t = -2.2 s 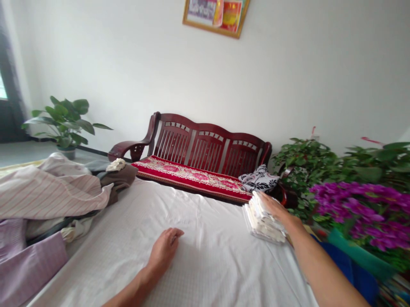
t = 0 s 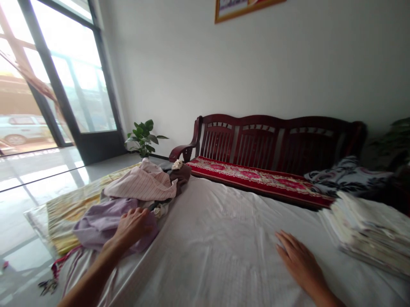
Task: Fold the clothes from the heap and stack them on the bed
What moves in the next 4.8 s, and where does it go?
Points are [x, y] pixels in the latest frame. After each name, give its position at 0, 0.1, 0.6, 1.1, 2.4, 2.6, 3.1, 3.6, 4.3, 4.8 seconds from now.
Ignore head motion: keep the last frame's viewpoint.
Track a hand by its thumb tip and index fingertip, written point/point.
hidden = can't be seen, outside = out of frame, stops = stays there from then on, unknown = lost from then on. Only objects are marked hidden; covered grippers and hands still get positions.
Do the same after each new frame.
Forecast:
lilac pants: [112, 224] [114, 225] [143, 200] [212, 240] [218, 240] [219, 240] [225, 237] [268, 254] [285, 237] [279, 245]
left hand: [148, 224]/[148, 218] [147, 219]/[147, 217] [139, 174]/[136, 174] [206, 205]/[209, 197] [199, 216]/[197, 205] [201, 216]/[201, 216] [221, 214]/[222, 214] [218, 207]/[219, 200] [213, 187]/[215, 184] [234, 269]/[243, 254]
right hand: [278, 245]/[274, 234] [278, 245]/[275, 234] [278, 245]/[274, 234] [280, 245]/[275, 235] [280, 243]/[271, 239] [261, 233]/[254, 228] [232, 221]/[226, 214] [321, 245]/[318, 237] [341, 245]/[343, 234] [333, 251]/[330, 240]

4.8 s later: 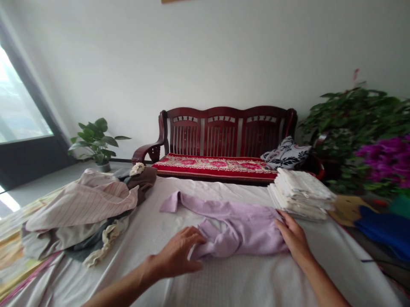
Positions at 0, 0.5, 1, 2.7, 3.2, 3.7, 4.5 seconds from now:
lilac pants: [237, 227] [230, 227] [235, 229] [224, 227] [225, 228] [223, 226] [217, 229]
left hand: [199, 264]/[206, 246] [181, 213]/[183, 207] [165, 284]/[182, 266] [153, 185]/[156, 177] [178, 200]/[180, 197] [183, 205]/[181, 196] [181, 236]/[183, 222]
right hand: [276, 218]/[275, 209] [278, 220]/[277, 209] [278, 221]/[276, 211] [270, 204]/[266, 197] [262, 198]/[264, 197] [261, 199]/[262, 194] [266, 242]/[261, 227]

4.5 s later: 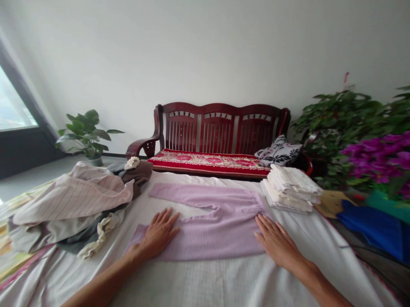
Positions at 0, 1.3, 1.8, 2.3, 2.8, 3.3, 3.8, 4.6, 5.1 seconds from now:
lilac pants: [218, 222] [218, 222] [218, 222] [218, 222] [218, 222] [218, 222] [214, 216] [216, 212] [213, 218]
left hand: [177, 228]/[179, 215] [224, 233]/[231, 222] [199, 249]/[205, 225] [147, 232]/[149, 221] [139, 229]/[146, 220] [157, 214]/[160, 214] unknown
right hand: [257, 233]/[254, 219] [241, 232]/[237, 217] [249, 233]/[249, 216] [249, 233]/[249, 216] [250, 233]/[249, 216] [254, 214]/[250, 214] [242, 189]/[240, 187] [242, 187]/[239, 183] [214, 210]/[209, 202]

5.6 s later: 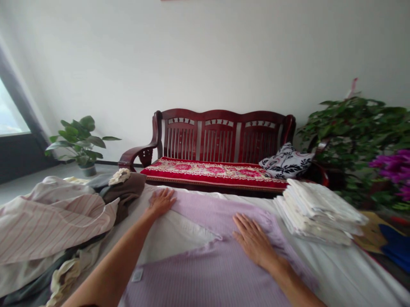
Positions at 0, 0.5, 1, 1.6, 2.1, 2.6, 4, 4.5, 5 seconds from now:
lilac pants: [219, 251] [219, 251] [219, 251] [219, 251] [219, 251] [219, 251] [218, 253] [217, 258] [210, 279]
left hand: [175, 198]/[174, 192] [178, 202]/[177, 194] [237, 267]/[236, 240] [187, 282]/[189, 249] [137, 285]/[144, 254] outside/[125, 305] unknown
right hand: [234, 233]/[233, 218] [249, 221]/[249, 209] [238, 239]/[237, 223] [244, 257]/[243, 235] [284, 278]/[276, 252] [321, 304]/[298, 294] [264, 210]/[260, 211] [283, 226]/[276, 225] [317, 271]/[302, 269]

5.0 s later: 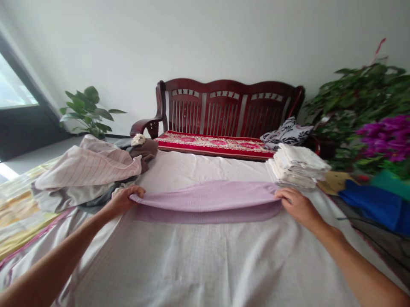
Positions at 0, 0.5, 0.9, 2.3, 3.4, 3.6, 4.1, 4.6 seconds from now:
lilac pants: [211, 200] [212, 203] [213, 204] [224, 194] [221, 192] [226, 194] stops
left hand: [139, 199]/[139, 199] [132, 209]/[137, 208] [130, 219]/[145, 214] [154, 194]/[166, 192] [153, 191]/[163, 191] [169, 191]/[173, 192] [175, 191]/[174, 194] [177, 191]/[175, 195]
right hand: [284, 198]/[275, 198] [287, 209]/[278, 210] [288, 212]/[272, 208] [297, 215]/[282, 209] [292, 214]/[280, 207] [297, 211]/[286, 205] [292, 211]/[290, 199] [300, 206]/[293, 195]

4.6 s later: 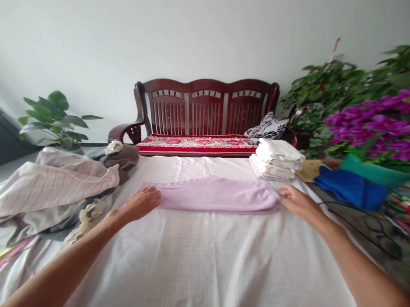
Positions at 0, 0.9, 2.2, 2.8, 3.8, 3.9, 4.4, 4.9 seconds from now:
left hand: [161, 198]/[158, 203] [190, 198]/[188, 185] unknown
right hand: [282, 197]/[276, 187] [251, 193]/[251, 184] [267, 188]/[266, 182] [266, 185]/[268, 182] [254, 187]/[253, 178] [244, 193]/[242, 182] [243, 197]/[244, 185] [244, 197]/[244, 185]

